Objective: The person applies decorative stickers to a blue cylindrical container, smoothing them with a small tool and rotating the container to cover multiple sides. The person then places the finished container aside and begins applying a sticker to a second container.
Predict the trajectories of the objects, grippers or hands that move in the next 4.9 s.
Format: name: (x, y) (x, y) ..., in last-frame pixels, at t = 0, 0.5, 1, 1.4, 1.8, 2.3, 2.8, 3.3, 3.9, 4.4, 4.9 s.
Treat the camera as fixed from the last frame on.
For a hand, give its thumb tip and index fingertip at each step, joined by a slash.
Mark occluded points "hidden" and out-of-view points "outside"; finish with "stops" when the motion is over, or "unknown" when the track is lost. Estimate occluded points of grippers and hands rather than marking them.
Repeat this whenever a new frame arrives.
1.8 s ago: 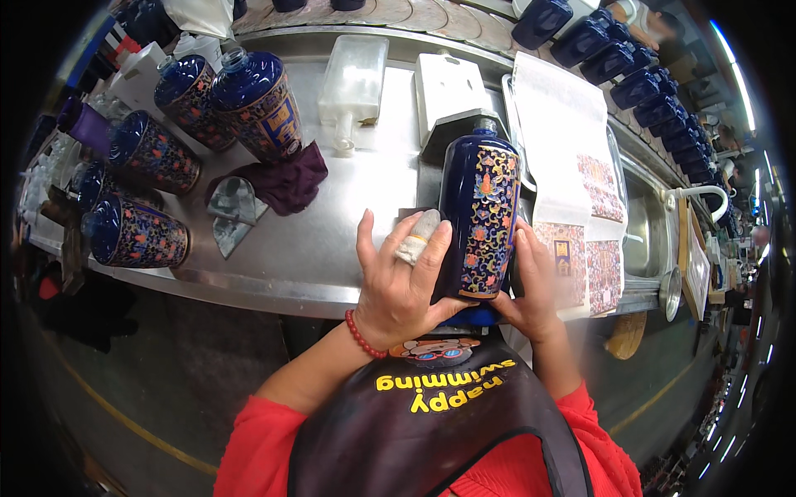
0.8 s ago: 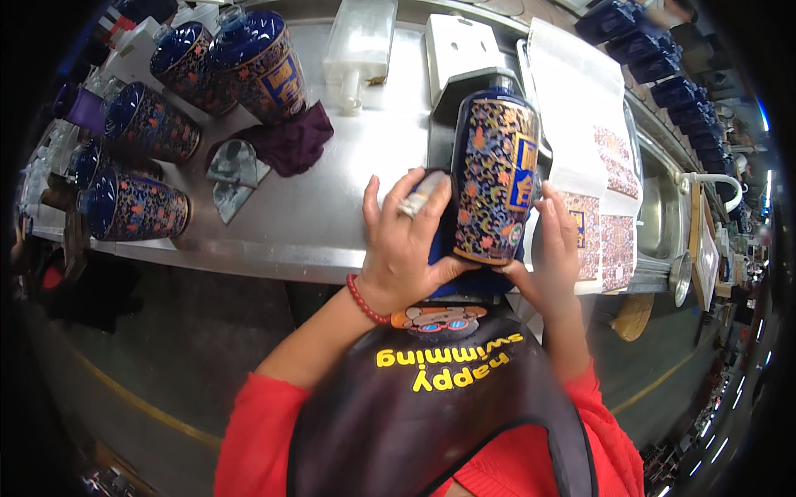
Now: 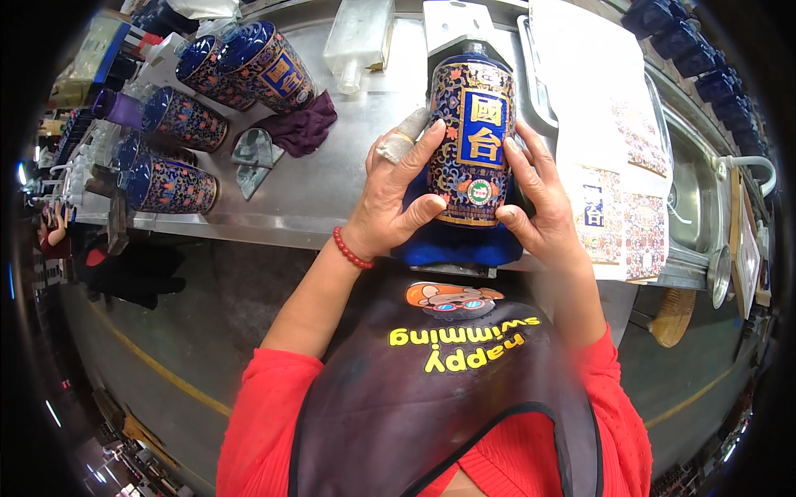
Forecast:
green marbled scraper: hidden hidden (485, 149) (472, 242) (527, 214) (526, 152) (526, 136) (517, 134) (342, 129) (321, 151) (321, 151)
left hand: (447, 206)/(443, 129) (446, 215)/(441, 127) (445, 220)/(433, 126) (418, 191)/(411, 115) (441, 202)/(411, 116) (481, 196)/(442, 93) (485, 167)/(448, 71) (482, 148)/(442, 64) (322, 128)/(332, 129) (450, 234)/(454, 154) (451, 222)/(461, 160)
right hand: (488, 212)/(500, 143) (489, 218)/(500, 144) (498, 146)/(494, 116) (489, 256)/(490, 234) (522, 203)/(525, 197) (526, 129)/(521, 127) (524, 112)/(523, 110) (525, 109)/(516, 109) (526, 148)/(527, 121) (540, 154)/(554, 128) (525, 196)/(526, 154)

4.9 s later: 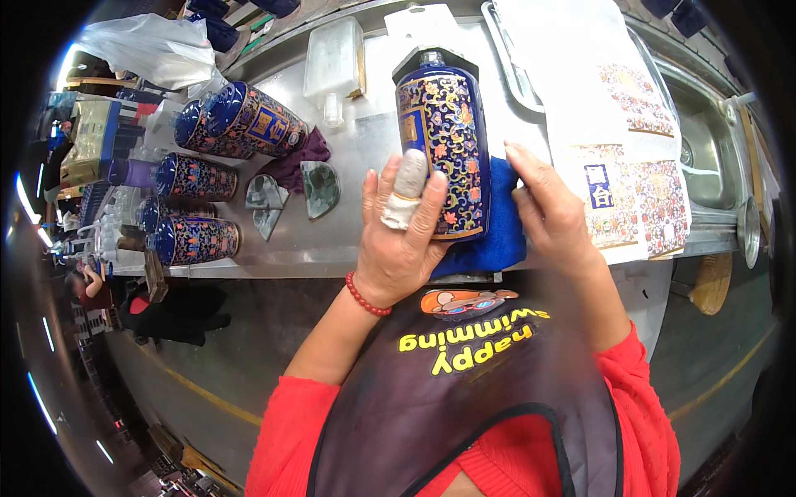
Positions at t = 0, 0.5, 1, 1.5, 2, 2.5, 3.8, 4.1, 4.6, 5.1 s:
left hand: (450, 233)/(440, 174) (441, 226)/(469, 196) (446, 227)/(477, 204) (460, 232)/(429, 165) (454, 241)/(478, 192) (469, 180)/(437, 97) (472, 245)/(442, 147) (487, 266)/(471, 187) (474, 273)/(463, 203) (469, 280)/(451, 208)
right hand: (520, 193)/(509, 151) (489, 249)/(466, 219) (497, 247)/(482, 213) (485, 239)/(485, 173) (481, 239)/(477, 178) (480, 243)/(457, 185) (485, 246)/(483, 168) (485, 241)/(483, 165) (481, 237)/(488, 162) (482, 235)/(488, 163)

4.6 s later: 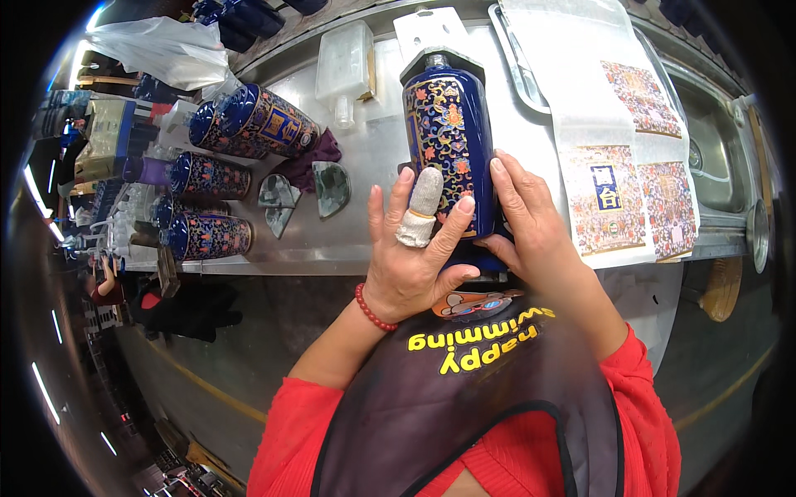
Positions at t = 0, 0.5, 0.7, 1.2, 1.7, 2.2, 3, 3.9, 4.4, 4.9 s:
black squeegee with pale edge: hidden hidden hidden (551, 172) (500, 167) (475, 157) (486, 108) (506, 134) (491, 260) (530, 180)
left hand: (479, 272)/(469, 203) (473, 279)/(457, 207) (472, 273)/(456, 210) (469, 254)/(440, 195) (473, 234)/(420, 166) (474, 250)/(428, 173) (418, 139)/(403, 77) (466, 229)/(413, 157) (468, 235)/(411, 158) (471, 237)/(412, 162)
right hand: (488, 238)/(493, 162) (488, 235)/(493, 163) (486, 233)/(493, 162) (522, 161)/(525, 143) (495, 142)/(506, 136) (475, 141)/(486, 121) (492, 135)/(490, 118) (507, 187)/(493, 182) (514, 260)/(494, 256) (518, 198)/(514, 181)

